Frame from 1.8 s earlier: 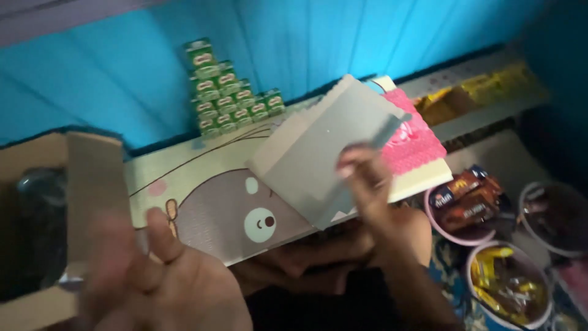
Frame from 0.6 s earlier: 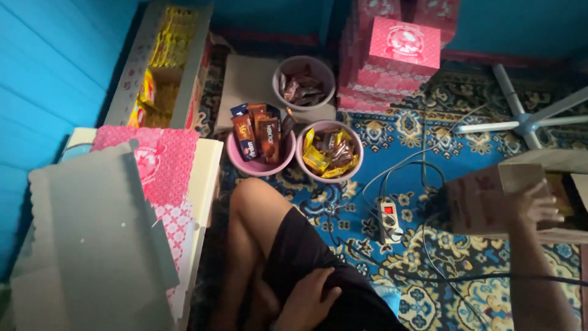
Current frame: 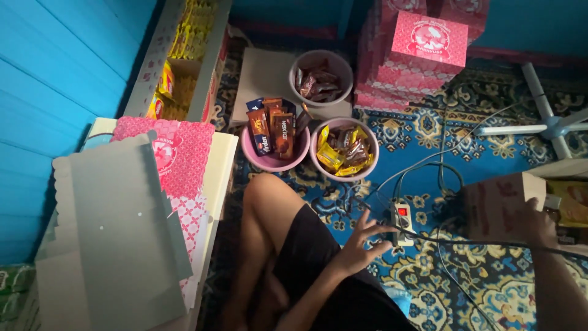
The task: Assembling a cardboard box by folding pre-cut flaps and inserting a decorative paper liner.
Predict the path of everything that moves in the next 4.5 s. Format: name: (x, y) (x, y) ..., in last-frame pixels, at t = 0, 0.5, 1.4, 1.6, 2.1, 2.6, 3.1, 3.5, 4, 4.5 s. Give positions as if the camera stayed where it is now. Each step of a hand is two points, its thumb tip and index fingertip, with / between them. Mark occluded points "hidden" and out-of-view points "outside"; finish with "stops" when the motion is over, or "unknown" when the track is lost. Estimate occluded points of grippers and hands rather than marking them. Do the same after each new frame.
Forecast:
brown carton of snack packets: (533, 204) (536, 198) (542, 193) (532, 197) (489, 224) (457, 244) (462, 248) stops
white power strip with red switch: (402, 222) (402, 222) (402, 222) (402, 222) (402, 222) (382, 225) (362, 228) (346, 231) (391, 207) (440, 231)
black power cable: (441, 242) (422, 266) (430, 249) (420, 254) (314, 267) (289, 239) (282, 268) (347, 276) (356, 313) (349, 258)
left hand: (390, 250)/(394, 234) (388, 228)/(389, 203) (384, 196)/(384, 179) (378, 189)/(382, 175) (361, 194)/(372, 180) (352, 212)/(370, 192) (379, 229)/(414, 197) (445, 285)/(501, 248) outside/(536, 309) (439, 273)/(460, 250)
right hand: (511, 216)/(533, 207) (528, 204)/(573, 204) (530, 215)/(532, 216) (513, 224)/(512, 218) (458, 258)/(456, 247) (433, 271)/(433, 270) (365, 255)/(365, 209) (359, 242)/(362, 208) (391, 230)/(392, 209) (451, 274)/(439, 217)

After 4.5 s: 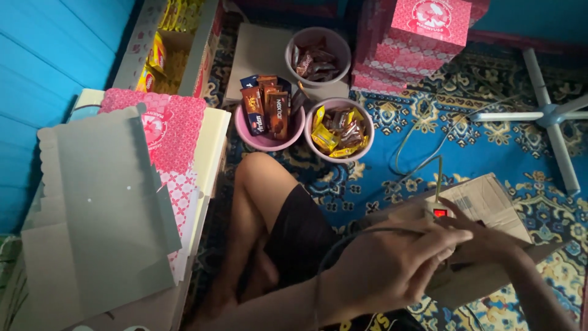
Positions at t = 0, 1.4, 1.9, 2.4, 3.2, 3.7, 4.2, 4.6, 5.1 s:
grey and pink pre-cut box blank: (99, 208) (99, 208) (99, 208) (99, 208) (115, 247) (128, 245) (134, 251) (139, 247) (135, 247)
right hand: (449, 258)/(440, 202) outside unknown

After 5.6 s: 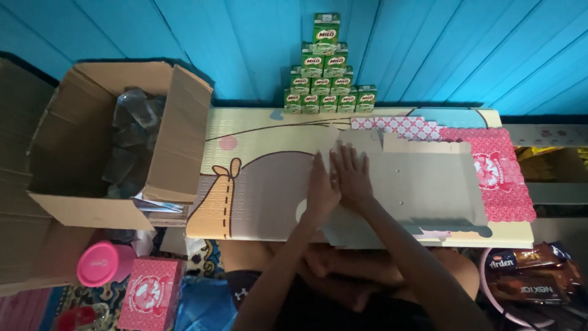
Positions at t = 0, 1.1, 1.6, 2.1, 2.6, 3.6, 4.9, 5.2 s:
left hand: (334, 181)/(317, 154) (332, 181)/(314, 155) (329, 195)/(315, 168) (337, 201)/(319, 169) (336, 201)/(323, 169) (339, 217)/(325, 178) (343, 226)/(333, 180) (344, 229)/(333, 183)
right hand: (334, 179)/(332, 150) (329, 189)/(333, 158) (335, 184)/(336, 160) (338, 188)/(338, 162) (342, 188)/(342, 163) (339, 192)/(338, 170) (341, 207)/(340, 183) (342, 203)/(342, 181)

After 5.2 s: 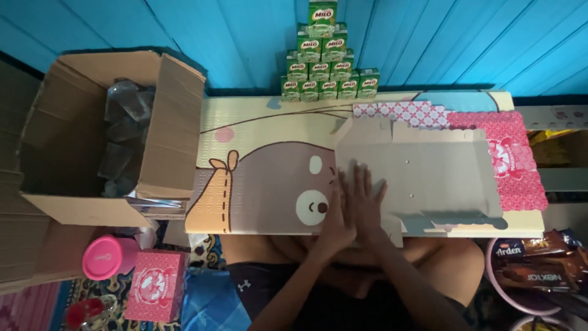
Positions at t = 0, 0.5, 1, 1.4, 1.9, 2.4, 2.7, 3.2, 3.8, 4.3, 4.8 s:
left hand: (345, 225)/(333, 178) (345, 229)/(334, 184) (343, 227)/(333, 185) (364, 226)/(342, 192) (357, 216)/(348, 193) (379, 232)/(359, 193) (359, 205)/(355, 181) (347, 163)/(339, 144) (349, 177)/(339, 157) (348, 185)/(341, 164) (349, 187)/(341, 167)
right hand: (342, 197)/(342, 174) (342, 203)/(343, 180) (345, 214)/(342, 185) (341, 228)/(341, 188) (355, 181)/(354, 173) (346, 136)/(343, 135) (345, 144)/(351, 136) (352, 147)/(351, 150) (350, 147)/(351, 146) (352, 159)/(353, 153) (352, 161)/(356, 147)

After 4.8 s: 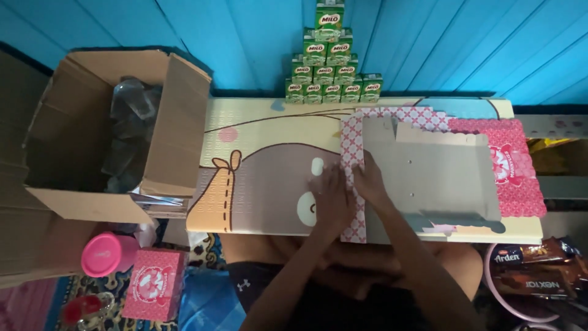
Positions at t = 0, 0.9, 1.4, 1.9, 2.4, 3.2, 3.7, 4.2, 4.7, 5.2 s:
grey and pink pre-cut box blank: (413, 180) (414, 177) (414, 173) (414, 173) (415, 172) (409, 177) (404, 178) (407, 179) (411, 181) (400, 185)
left hand: (350, 190)/(342, 170) (348, 197)/(343, 176) (347, 200)/(343, 178) (346, 212)/(342, 190) (345, 222)/(342, 197) (333, 209)/(326, 188) (335, 180)/(318, 156) (338, 186)/(326, 160) (354, 190)/(343, 164) (327, 203)/(319, 181)
right hand: (354, 164)/(358, 150) (356, 172)/(365, 152) (357, 176)/(366, 155) (357, 177)/(369, 154) (353, 180)/(368, 155) (335, 194)/(342, 178) (347, 163)/(346, 141) (345, 164)/(345, 140) (350, 167)/(349, 147) (478, 169)/(497, 166)

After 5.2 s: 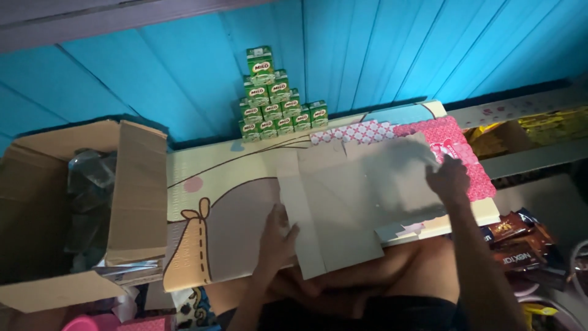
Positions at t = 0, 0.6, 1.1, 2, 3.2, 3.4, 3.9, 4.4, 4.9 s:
grey and pink pre-cut box blank: (362, 195) (376, 191) (381, 185) (395, 181) (397, 184) (396, 183) (397, 182) (392, 182) (392, 180)
left hand: (296, 228)/(285, 207) (321, 237)/(307, 210) (355, 256)/(350, 246) (366, 248)/(366, 231) (351, 241)/(350, 216) (350, 242)/(347, 215) (350, 242)/(344, 210) (347, 240)/(340, 208) (341, 234)/(335, 206)
right hand: (427, 166)/(442, 160) (453, 138)/(453, 136) (425, 157)/(424, 141) (394, 271)/(403, 247) (387, 266)/(392, 244) (378, 265)/(390, 243) (374, 259)/(377, 239) (358, 252)/(361, 233) (346, 245)/(351, 225)

